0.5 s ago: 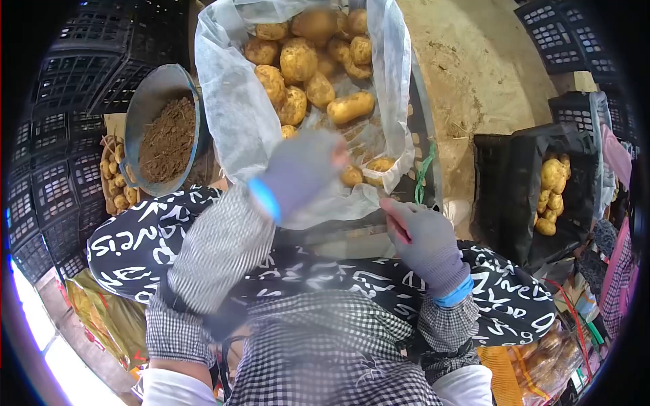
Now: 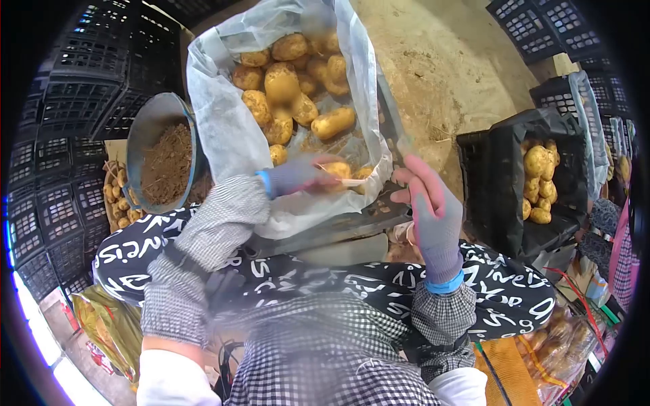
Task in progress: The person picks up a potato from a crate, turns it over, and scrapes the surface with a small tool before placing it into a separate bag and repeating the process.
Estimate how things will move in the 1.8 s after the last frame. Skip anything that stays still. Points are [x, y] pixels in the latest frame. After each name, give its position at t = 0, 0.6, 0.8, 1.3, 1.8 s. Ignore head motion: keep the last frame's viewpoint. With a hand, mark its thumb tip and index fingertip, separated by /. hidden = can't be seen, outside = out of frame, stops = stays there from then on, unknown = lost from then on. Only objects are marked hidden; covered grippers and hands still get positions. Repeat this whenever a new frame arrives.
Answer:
round yellow potato: [336, 173] [349, 202] [338, 196] [357, 195] [359, 195]
small scraping blade: [403, 148] [413, 155] [458, 150] [399, 147] [392, 145]
left hand: [340, 180]/[344, 165] [347, 217]/[354, 181] [323, 191]/[347, 171] [359, 230]/[351, 159] [347, 214]/[355, 168]
right hand: [407, 188]/[406, 165] [423, 182]/[411, 166] [447, 192]/[444, 167] [358, 220]/[378, 165] [353, 234]/[376, 159]

